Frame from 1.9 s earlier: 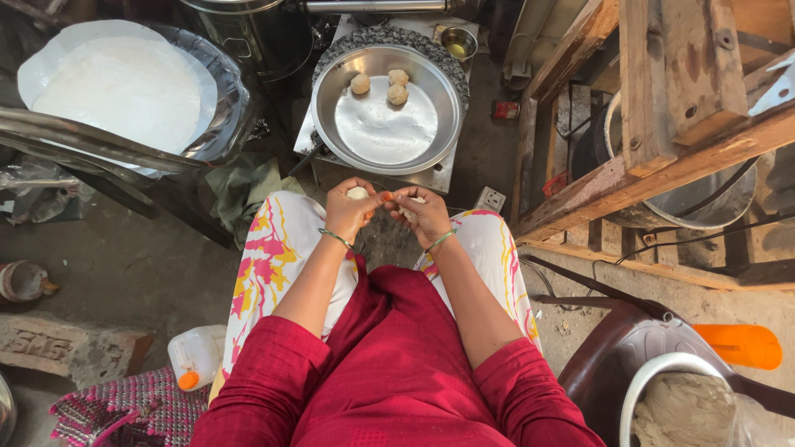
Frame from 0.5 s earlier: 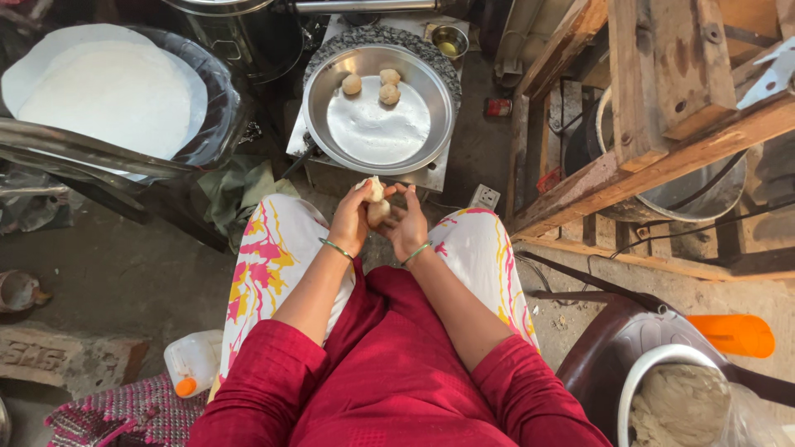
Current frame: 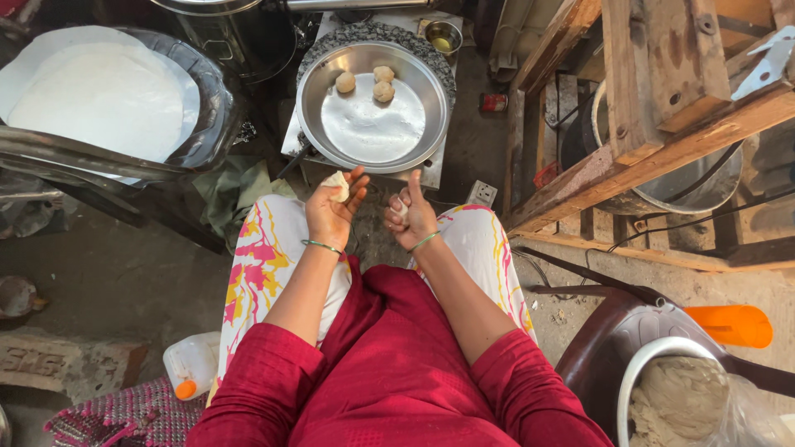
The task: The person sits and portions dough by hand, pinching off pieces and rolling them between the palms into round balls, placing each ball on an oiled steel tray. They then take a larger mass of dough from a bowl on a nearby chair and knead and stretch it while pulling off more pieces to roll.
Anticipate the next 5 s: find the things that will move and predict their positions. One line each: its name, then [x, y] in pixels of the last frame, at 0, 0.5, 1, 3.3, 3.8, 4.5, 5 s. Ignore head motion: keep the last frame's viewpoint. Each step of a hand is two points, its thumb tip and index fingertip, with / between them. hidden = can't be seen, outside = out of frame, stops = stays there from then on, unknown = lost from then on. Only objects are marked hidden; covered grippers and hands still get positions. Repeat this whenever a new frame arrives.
small dough ball: [335, 186] [343, 189] [352, 200] hidden hidden hidden hidden
small dough ball: [401, 211] [419, 178] [414, 211] hidden hidden [324, 206] [331, 206]
small dough piece: hidden hidden hidden hidden [672, 443] [766, 407] hidden
left hand: [338, 187]/[347, 176] [347, 194]/[351, 176] [354, 188]/[357, 182] unknown
right hand: [417, 172]/[408, 201] [434, 165]/[404, 158] [428, 171]/[417, 199] [629, 441]/[638, 416] [650, 440]/[663, 424] [777, 415]/[791, 415] [350, 211]/[358, 202]

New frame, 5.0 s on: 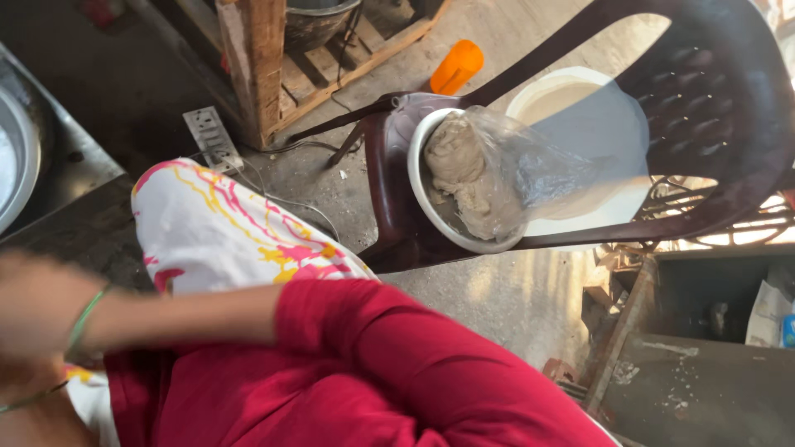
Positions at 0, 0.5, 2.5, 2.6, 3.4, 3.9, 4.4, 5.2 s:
small dough ball: outside outside hidden hidden outside [16, 308] outside outside
small dough piece: hidden hidden [25, 314] [17, 322] [36, 283] [31, 284] [46, 283] [71, 259]
right hand: outside outside outside outside [8, 324]/outside [6, 324]/outside [34, 314]/[16, 284] [20, 242]/[28, 250]

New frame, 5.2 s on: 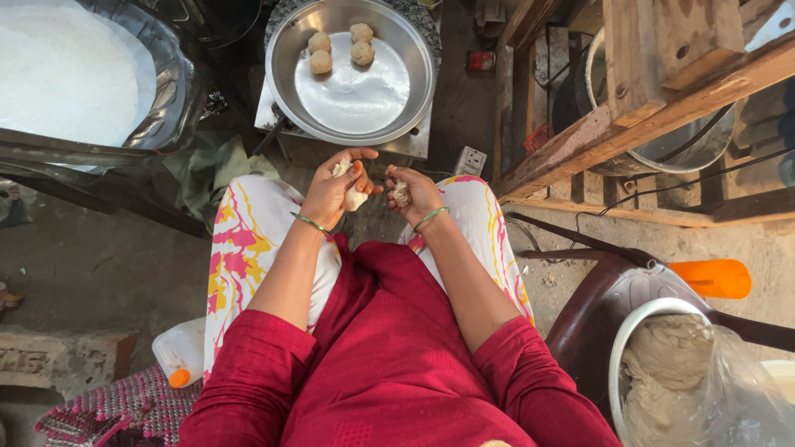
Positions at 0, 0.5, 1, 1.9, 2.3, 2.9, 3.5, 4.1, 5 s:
small dough ball: [350, 189] [353, 192] [355, 194] [363, 183] [360, 168] [321, 152] [322, 172] [330, 171] [342, 171]
small dough piece: [399, 194] [385, 193] [382, 182] [387, 188] [392, 184] [392, 189] [413, 179] [399, 183] [383, 190]
left hand: [363, 168]/[374, 155] [371, 181]/[349, 143] [336, 157]/[353, 171] [356, 162]/[361, 170] [372, 167]/[364, 160] [330, 155]/[319, 139] [336, 154]/[335, 151] [303, 140]/[328, 163] [312, 147]/[343, 134]
right hand: [393, 168]/[390, 173] [369, 194]/[366, 191] [365, 190]/[365, 179] [366, 195]/[361, 161] [380, 172]/[382, 162] [390, 175]/[381, 172] [419, 151]/[411, 158] [393, 164]/[391, 162] [356, 191]/[364, 171]

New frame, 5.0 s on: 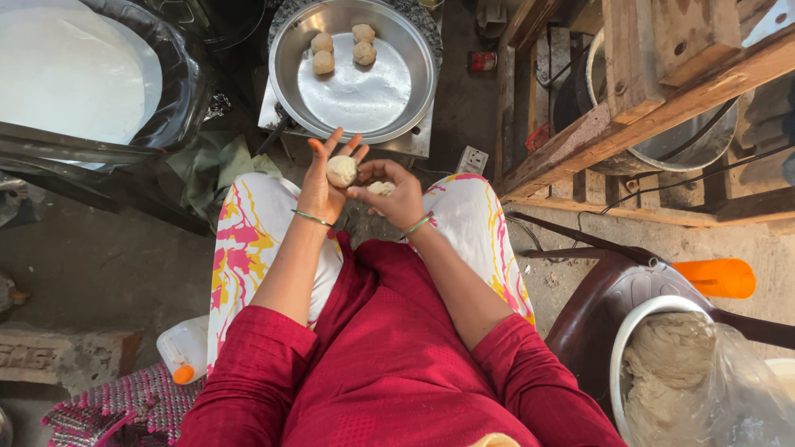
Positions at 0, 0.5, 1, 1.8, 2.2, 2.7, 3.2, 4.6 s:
small dough ball: [342, 170] [351, 168] [360, 176] [309, 153] [330, 173] [351, 191] [315, 82] [315, 82]
small dough piece: [381, 189] [389, 182] [384, 188] [398, 182] [408, 185] [413, 186] [407, 201] hidden
left hand: [312, 146]/[342, 133] [363, 168]/[365, 165] [354, 160]/[361, 176] [323, 147]/[310, 143] [333, 147]/[339, 155] [348, 150]/[352, 181] [265, 99]/[298, 95] [368, 165]/[398, 164]
right hand: [355, 189]/[363, 169] [373, 179]/[375, 169] [365, 189]/[366, 157] [398, 158]/[388, 165] [404, 161]/[402, 163] [422, 144]/[416, 166] [423, 143]/[420, 181] [384, 180]/[396, 146]

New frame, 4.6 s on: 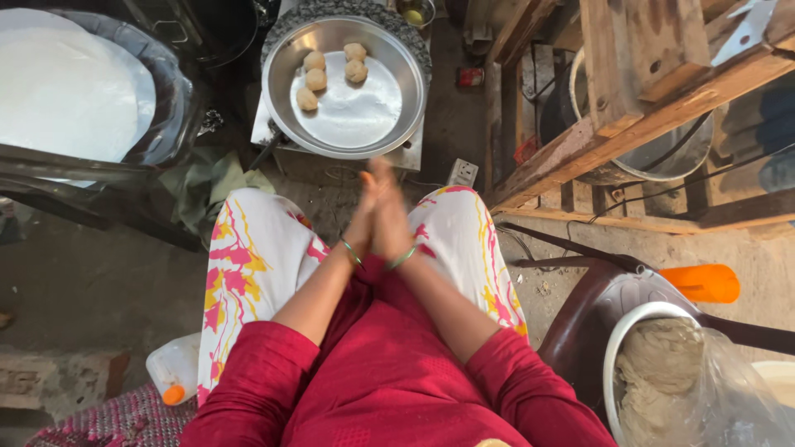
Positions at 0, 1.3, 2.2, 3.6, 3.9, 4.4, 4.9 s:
small dough piece: hidden [360, 191] [363, 183] [329, 186] [335, 126] hidden hidden
left hand: [360, 181]/[390, 178] [339, 165]/[367, 182] [375, 185]/[372, 182] [334, 162]/[335, 161] [322, 73]/[324, 106] [296, 86]/[318, 104] [385, 158]/[398, 162]
right hand: [376, 195]/[387, 162] [363, 199]/[361, 176] [383, 184]/[380, 173] [393, 169]/[389, 180] [381, 183]/[381, 184] [379, 173]/[373, 169] [610, 265]/[599, 267]

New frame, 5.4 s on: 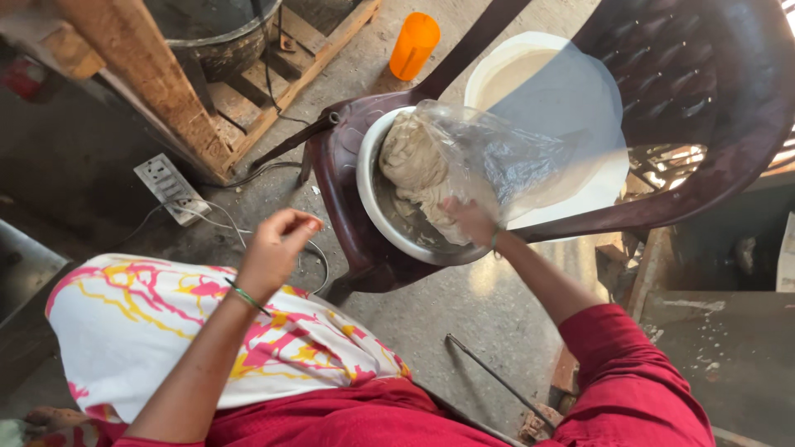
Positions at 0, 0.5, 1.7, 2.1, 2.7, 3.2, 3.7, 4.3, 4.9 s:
large dough mass: [455, 207] [455, 207] [456, 204] [450, 200] [420, 219] [426, 216] [422, 213] [427, 206] [463, 180]
clear plastic sheet: [503, 159] [490, 164] [467, 97] [455, 111] stops
left hand: [309, 223]/[315, 224] [304, 235]/[313, 239] [381, 252]/[364, 235] [393, 229]/[383, 216] [357, 211]/[354, 213] [364, 215]/[358, 219] [375, 232]/[368, 221] stops
right hand: [449, 224]/[446, 198] [500, 212]/[517, 217] [456, 248]/[491, 184] [451, 230]/[473, 189] [417, 227]/[430, 226] [413, 242]/[458, 227] [410, 234]/[439, 220] [446, 205]/[436, 190] [503, 182]/[479, 153]

